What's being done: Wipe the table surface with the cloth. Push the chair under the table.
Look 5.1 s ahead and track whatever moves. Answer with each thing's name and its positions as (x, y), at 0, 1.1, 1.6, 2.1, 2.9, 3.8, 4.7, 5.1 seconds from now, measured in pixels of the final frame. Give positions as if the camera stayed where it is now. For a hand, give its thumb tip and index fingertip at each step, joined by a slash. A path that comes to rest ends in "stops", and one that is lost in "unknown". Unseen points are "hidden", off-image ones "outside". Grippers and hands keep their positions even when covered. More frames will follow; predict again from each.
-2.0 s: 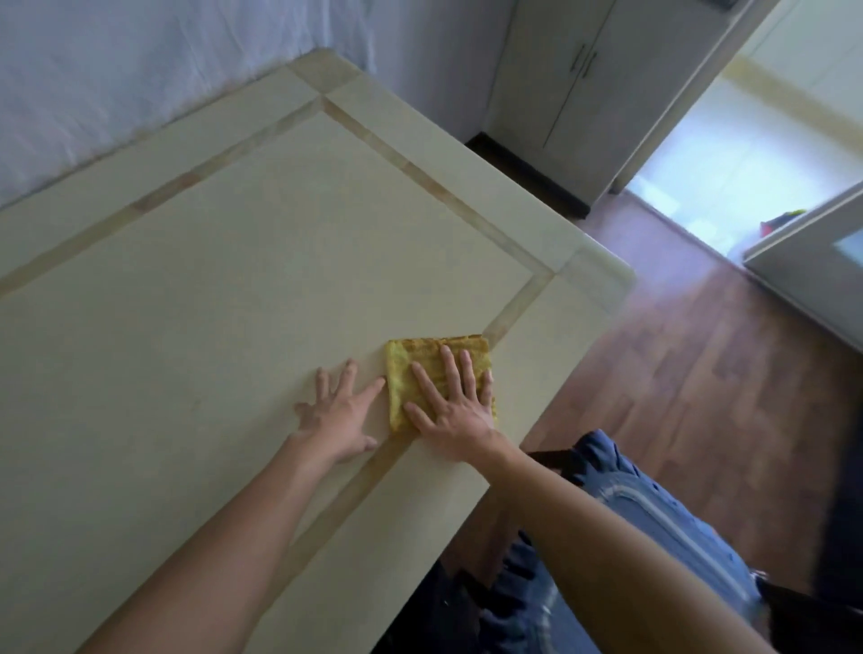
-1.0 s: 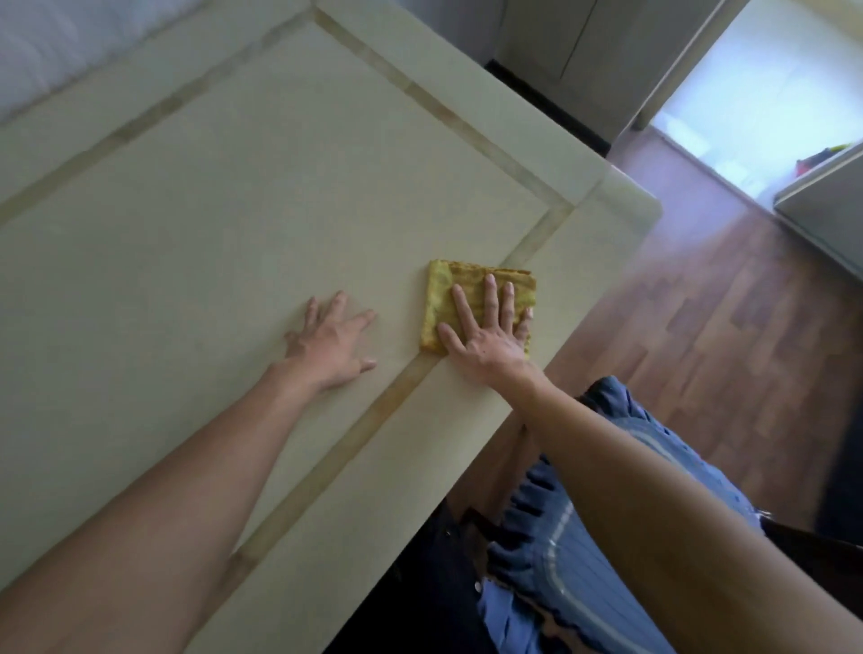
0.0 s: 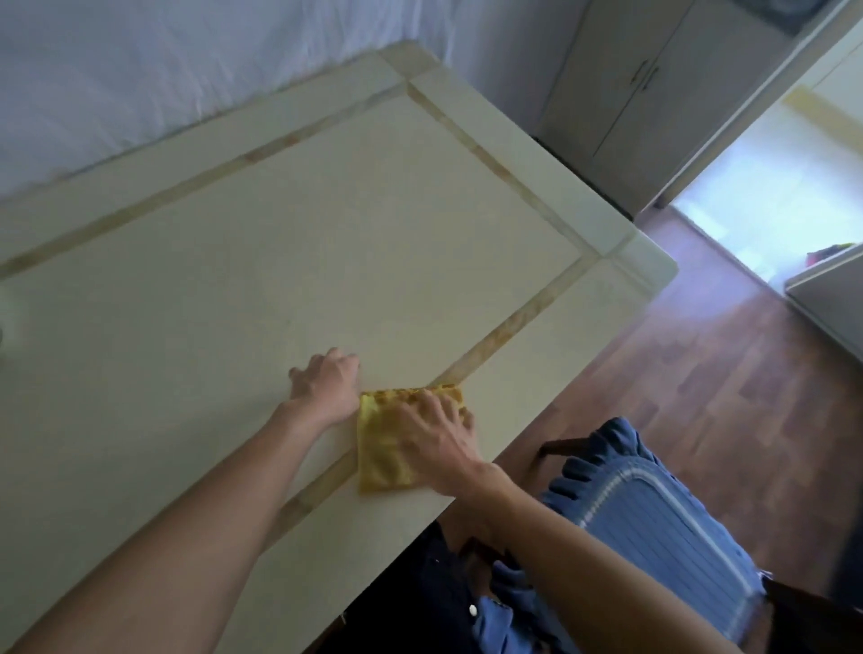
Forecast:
yellow cloth: (407, 437) (252, 432) outside outside outside outside stops
left hand: (346, 386)/(355, 372) (192, 446)/(193, 442) outside outside outside outside unknown
right hand: (398, 437)/(394, 401) (263, 380)/(261, 381) outside outside outside outside unknown

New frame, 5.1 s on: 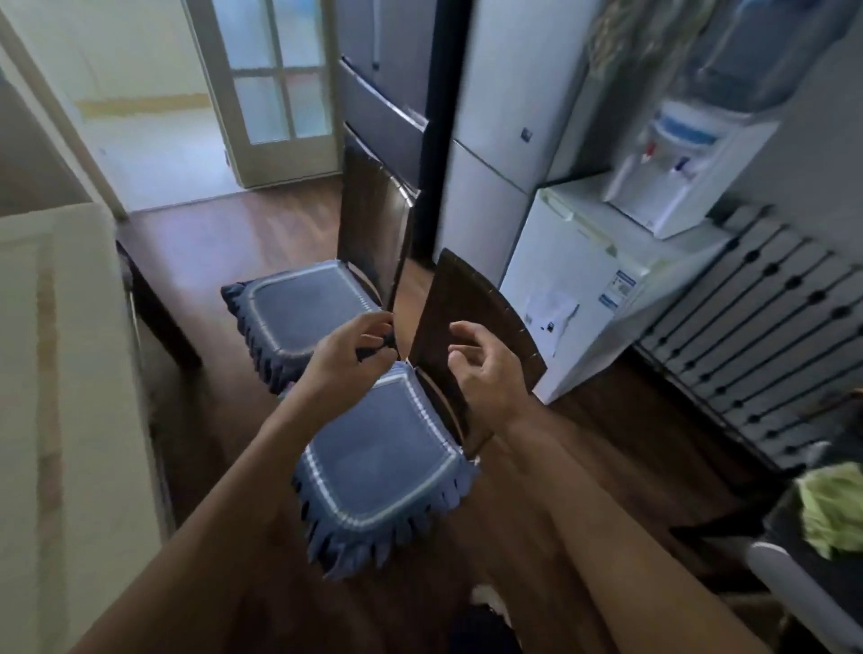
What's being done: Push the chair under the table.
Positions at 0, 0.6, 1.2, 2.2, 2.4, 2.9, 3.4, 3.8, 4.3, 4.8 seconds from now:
wooden chair with blue cushion: (398, 438) (398, 438) (398, 438) (390, 433) (369, 440) (303, 480) (231, 527) (209, 545) (203, 518) (198, 502)
left hand: (390, 353)/(391, 320) (537, 307)/(529, 279) (499, 265)/(486, 251) (514, 333)/(500, 334) (492, 346)/(478, 349) (405, 403)/(390, 406) (281, 468)/(263, 471) (189, 514)/(176, 515) (189, 466)/(154, 483) (334, 248)/(302, 245)
right hand: (454, 352)/(450, 326) (592, 297)/(580, 278) (515, 248)/(496, 242) (512, 313)/(498, 313) (493, 325)/(481, 323) (408, 372)/(396, 371) (281, 428)/(272, 425) (190, 476)/(180, 474) (183, 432)/(155, 442) (341, 225)/(314, 219)

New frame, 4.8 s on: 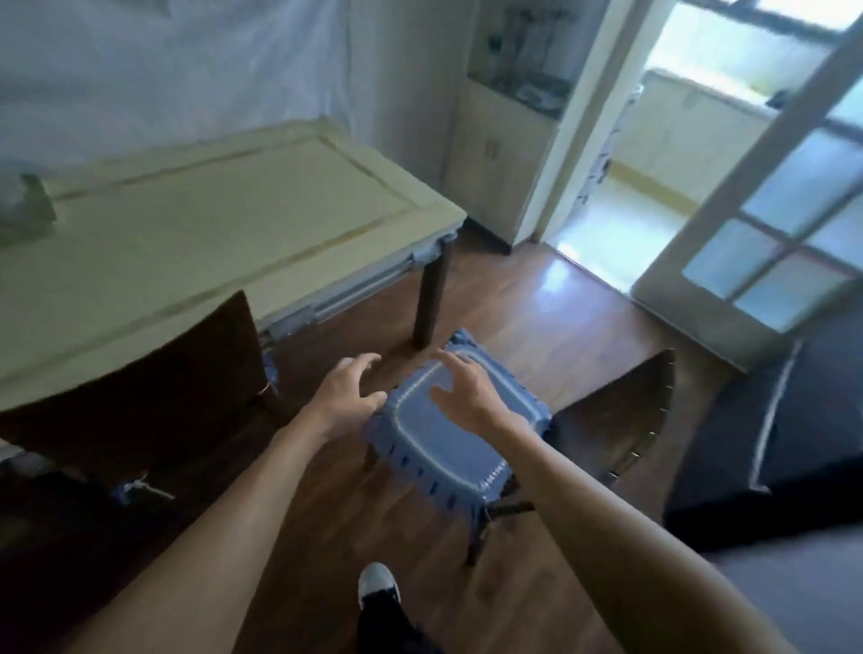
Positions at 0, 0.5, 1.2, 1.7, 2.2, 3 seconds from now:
wooden chair with blue cushion: (479, 438) (479, 438) (462, 421) (403, 377) (370, 353) (362, 343)
left hand: (383, 397)/(377, 360) (614, 482)/(588, 442) (585, 450)/(589, 429) (461, 372)/(473, 356) (369, 303)/(374, 288) (354, 259)/(351, 248)
right hand: (436, 392)/(435, 358) (695, 473)/(653, 428) (636, 411)/(621, 402) (518, 347)/(516, 344) (422, 278)/(422, 277) (392, 250)/(390, 247)

